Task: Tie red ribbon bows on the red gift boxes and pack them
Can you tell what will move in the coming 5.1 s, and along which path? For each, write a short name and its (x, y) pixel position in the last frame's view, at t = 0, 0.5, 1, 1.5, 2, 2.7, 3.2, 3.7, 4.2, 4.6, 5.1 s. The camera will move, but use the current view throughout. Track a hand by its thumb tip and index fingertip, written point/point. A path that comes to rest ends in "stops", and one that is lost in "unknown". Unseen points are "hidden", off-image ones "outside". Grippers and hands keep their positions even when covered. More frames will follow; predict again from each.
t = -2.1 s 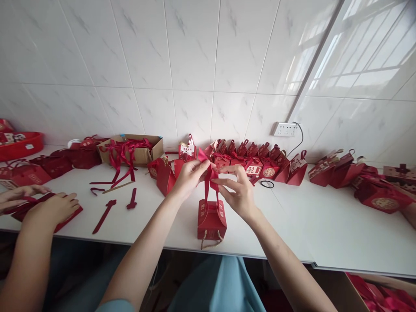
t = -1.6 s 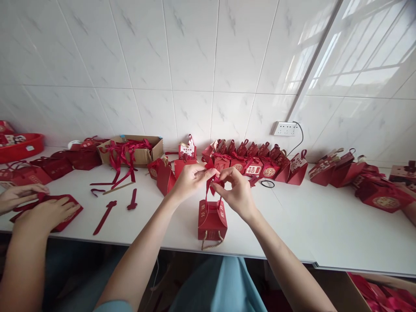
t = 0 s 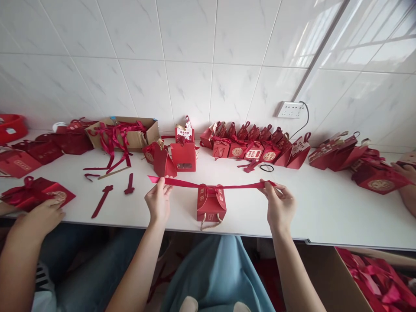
red satin ribbon: (211, 186) (211, 192) (212, 195) (211, 195) (210, 195) (213, 197) (213, 198) (215, 204) stops
left hand: (166, 177)/(167, 179) (163, 187)/(163, 192) unknown
right hand: (266, 181)/(268, 185) (271, 193)/(274, 197) (267, 204)/(269, 204) (230, 193)/(229, 200) (223, 197)/(228, 206) (223, 197)/(228, 203) (226, 197)/(233, 203) (228, 201)/(233, 207) stops

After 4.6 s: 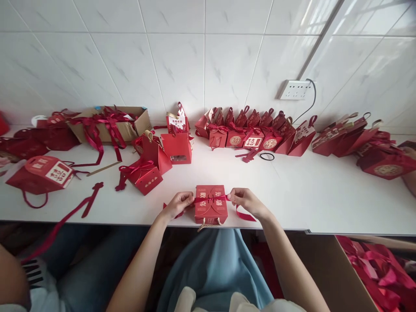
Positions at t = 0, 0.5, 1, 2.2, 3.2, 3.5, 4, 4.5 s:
left hand: (196, 198)/(187, 206) (196, 198)/(189, 208) (199, 198)/(191, 206) (202, 194)/(202, 199) (208, 186)/(206, 189) (206, 196)/(206, 199) (208, 195)/(208, 198) (208, 191)/(211, 196)
right hand: (227, 195)/(232, 202) (227, 197)/(230, 204) (216, 195)/(214, 200) (214, 193)/(213, 190) (212, 192)/(222, 195) (213, 193)/(221, 197) (215, 193)/(220, 197) (217, 191)/(216, 196)

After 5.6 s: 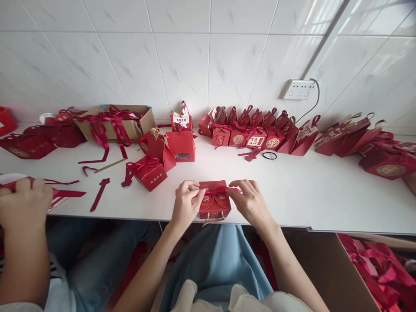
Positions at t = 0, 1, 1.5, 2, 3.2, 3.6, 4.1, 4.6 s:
red satin ribbon: (214, 192) (214, 194) (214, 192) (205, 191) (217, 191) (216, 188) (216, 187) (213, 191)
left hand: (204, 190)/(205, 195) (203, 195)/(204, 202) (200, 193)/(201, 201) (205, 196)/(205, 200) (204, 200)/(218, 193) (204, 200)/(220, 191) (205, 197)/(221, 189) (204, 194)/(198, 202)
right hand: (233, 190)/(226, 192) (224, 193)/(230, 205) (229, 191)/(234, 203) (209, 187)/(211, 189) (229, 177)/(232, 181) (213, 176)/(216, 176) (227, 189)/(239, 205) (226, 192)/(234, 204)

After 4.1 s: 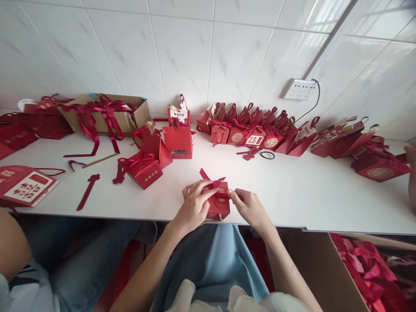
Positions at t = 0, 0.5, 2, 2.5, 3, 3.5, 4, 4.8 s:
red satin ribbon: (215, 187) (212, 191) (213, 191) (214, 195) (215, 197) (215, 197) (215, 198) (215, 191)
left hand: (203, 198)/(220, 190) (202, 195)/(195, 202) (206, 175)/(205, 179) (211, 175)/(208, 180) (212, 178)/(209, 182) (212, 182)/(211, 183) (197, 181)/(199, 183) (201, 185)/(202, 180)
right hand: (227, 190)/(238, 206) (226, 193)/(233, 206) (224, 177)/(224, 180) (219, 177)/(217, 173) (213, 174)/(215, 168) (207, 180)/(208, 178) (224, 221)/(234, 195) (226, 210)/(239, 188)

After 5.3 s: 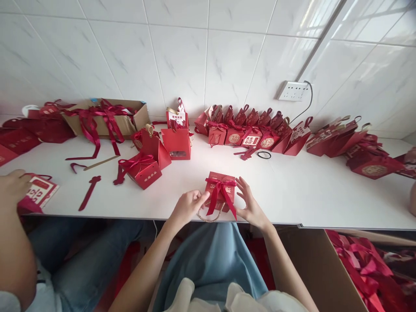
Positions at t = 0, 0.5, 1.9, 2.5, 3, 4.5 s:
red gift box with gold lettering and rope handles: (220, 192) (222, 192) (233, 200) (238, 204) (239, 205) (331, 224)
red satin ribbon: (220, 188) (222, 189) (242, 206) (246, 212) (247, 211) (346, 238)
left hand: (207, 193)/(202, 206) (212, 210)/(211, 220) (244, 224)/(244, 229) (249, 233)/(247, 238) (249, 234)/(248, 239) (354, 258)/(357, 265)
right hand: (229, 206)/(239, 177) (227, 208)/(237, 174) (239, 225)/(260, 180) (242, 231)/(270, 184) unknown

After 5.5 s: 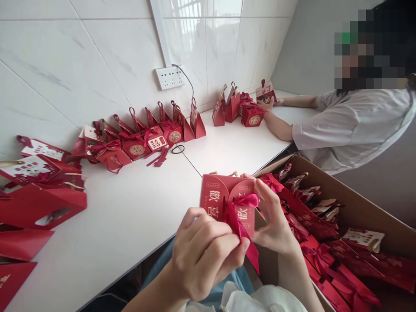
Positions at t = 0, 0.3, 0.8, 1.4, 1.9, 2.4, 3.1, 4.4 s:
red gift box with gold lettering and rope handles: (228, 206) (228, 203) (242, 206) (240, 205) (237, 206) (273, 201) (311, 196) (296, 204)
red satin ribbon: (237, 212) (238, 209) (254, 215) (251, 213) (248, 213) (277, 205) (304, 197) (298, 195)
left hand: (238, 235)/(238, 242) (239, 232)/(238, 239) (255, 241)/(253, 247) (252, 239)/(251, 245) (247, 238)/(246, 244) (212, 188)/(210, 198) (246, 203)/(241, 210) (219, 219)/(220, 224)

